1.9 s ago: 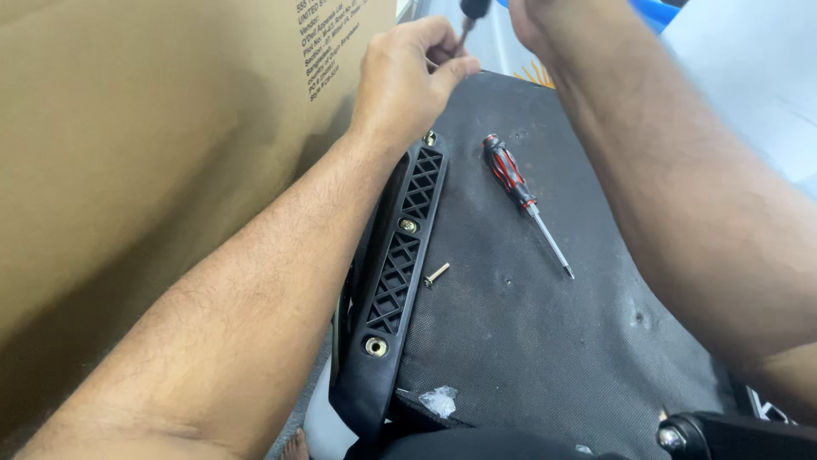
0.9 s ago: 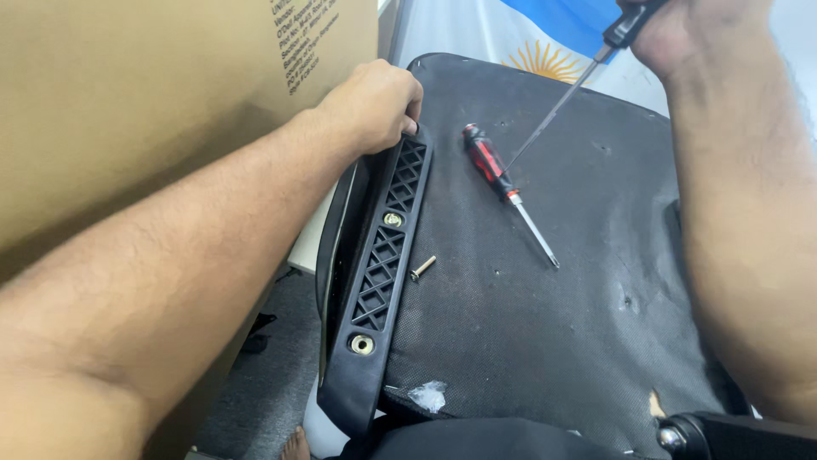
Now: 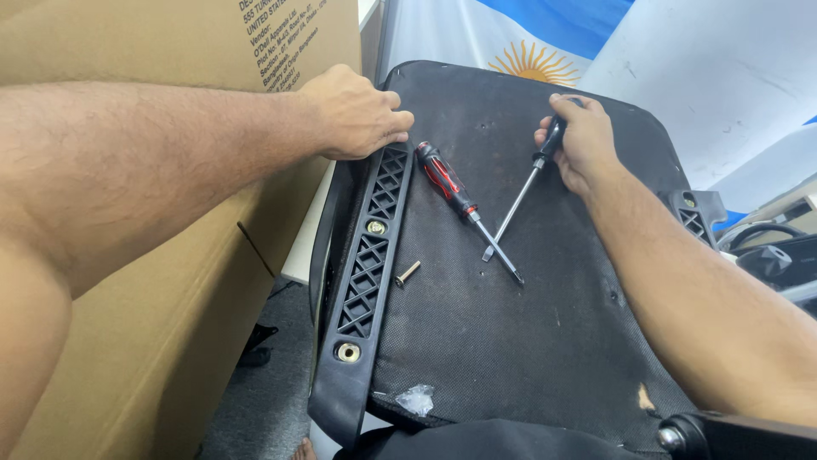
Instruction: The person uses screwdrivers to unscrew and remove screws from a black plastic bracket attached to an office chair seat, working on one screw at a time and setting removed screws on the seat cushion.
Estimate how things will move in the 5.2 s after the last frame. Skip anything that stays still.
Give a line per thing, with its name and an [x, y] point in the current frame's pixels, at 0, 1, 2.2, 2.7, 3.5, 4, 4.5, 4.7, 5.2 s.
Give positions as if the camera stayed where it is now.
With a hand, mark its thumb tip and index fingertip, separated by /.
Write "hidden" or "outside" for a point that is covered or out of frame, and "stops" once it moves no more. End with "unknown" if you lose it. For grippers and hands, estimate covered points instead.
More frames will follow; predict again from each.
black-handled flathead screwdriver: [534, 175] [501, 177] [435, 180] stops
red and black screwdriver: [467, 211] [467, 211] [363, 74] [348, 82] [345, 65] [345, 47] [314, 63] [331, 66] [325, 69]
left hand: [402, 140]/[389, 127] [371, 151]/[326, 160] [390, 149]/[383, 130] [388, 149]/[383, 132] [385, 83]/[392, 79] [393, 89]/[389, 89] [388, 93]/[372, 92] [395, 101]/[373, 104] [401, 108]/[381, 109]
right hand: [555, 97]/[558, 99] [494, 125]/[530, 98] [409, 8]/[406, 4] [395, 21]/[400, 4] [377, 27]/[369, 24] outside outside/[375, 3] outside/[368, 2] outside

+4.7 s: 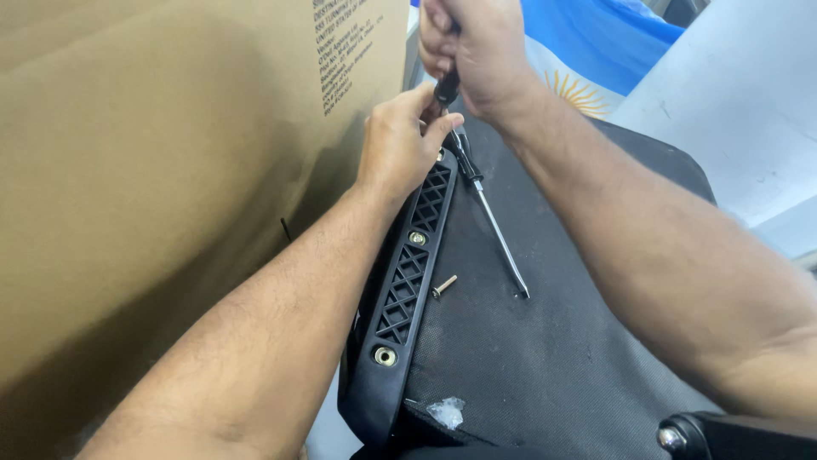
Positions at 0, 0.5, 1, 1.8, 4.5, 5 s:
left hand: [456, 119]/[434, 120] [459, 126]/[440, 125] [459, 118]/[446, 117] [463, 118]/[433, 119] [435, 155]/[429, 145] [438, 157]/[430, 146]
right hand: outside/[451, 26] outside outside outside/[460, 25] outside/[479, 28] unknown

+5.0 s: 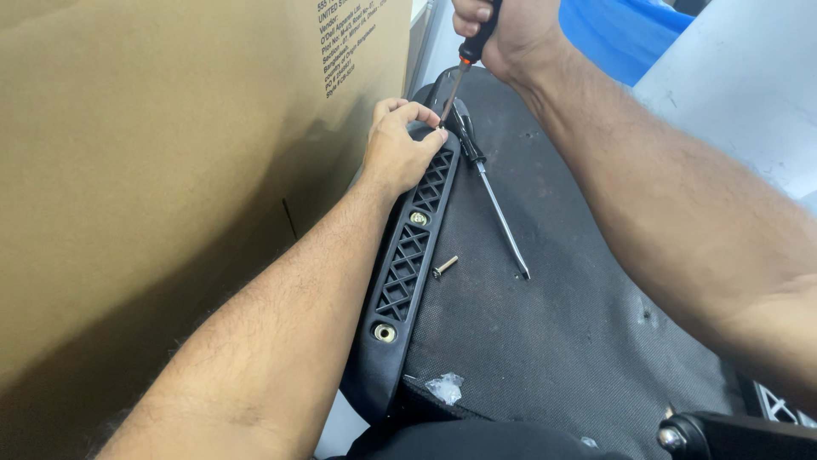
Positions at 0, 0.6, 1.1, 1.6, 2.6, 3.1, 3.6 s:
red and black screwdriver: [456, 52] [455, 56] [443, 57] [590, 105] [564, 182] [525, 123] [478, 51]
left hand: [441, 138]/[433, 127] [442, 136]/[434, 129] [445, 133]/[435, 126] [450, 132]/[435, 123] [452, 124]/[425, 130] [442, 134]/[436, 125] [437, 134]/[432, 124]

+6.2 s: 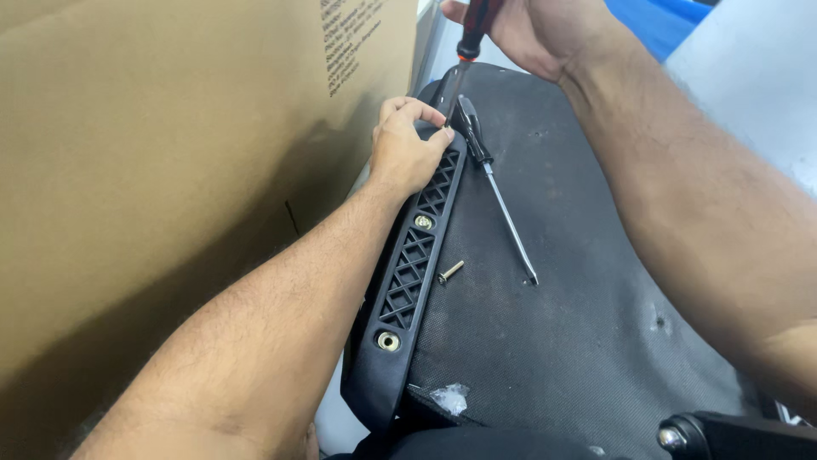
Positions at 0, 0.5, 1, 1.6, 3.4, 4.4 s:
red and black screwdriver: [468, 49] [460, 52] [522, 81] [593, 114] [488, 48] [483, 46]
left hand: [448, 136]/[439, 128] [458, 132]/[441, 129] [460, 138]/[447, 123] [459, 124]/[437, 124] [446, 134]/[441, 124] [448, 133]/[437, 129]
right hand: outside outside/[473, 5] unknown

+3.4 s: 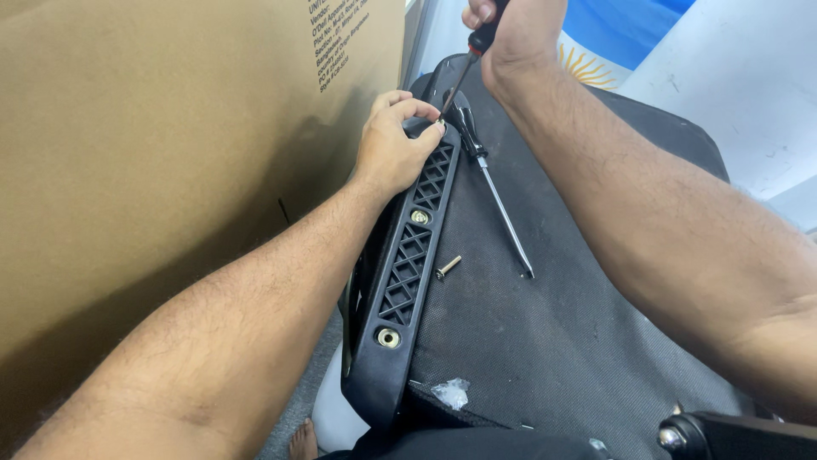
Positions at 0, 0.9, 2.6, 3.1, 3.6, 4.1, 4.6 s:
red and black screwdriver: [479, 43] [474, 41] [458, 44] [533, 67] [605, 89] [546, 152] [546, 158]
brass screw: [440, 123] [440, 123] [439, 122] hidden hidden hidden [469, 97]
left hand: [438, 130]/[433, 120] [441, 129]/[430, 126] [443, 128]/[442, 124] [452, 128]/[432, 130] [451, 127]/[435, 129] [453, 127]/[431, 118] [479, 84]/[465, 81]

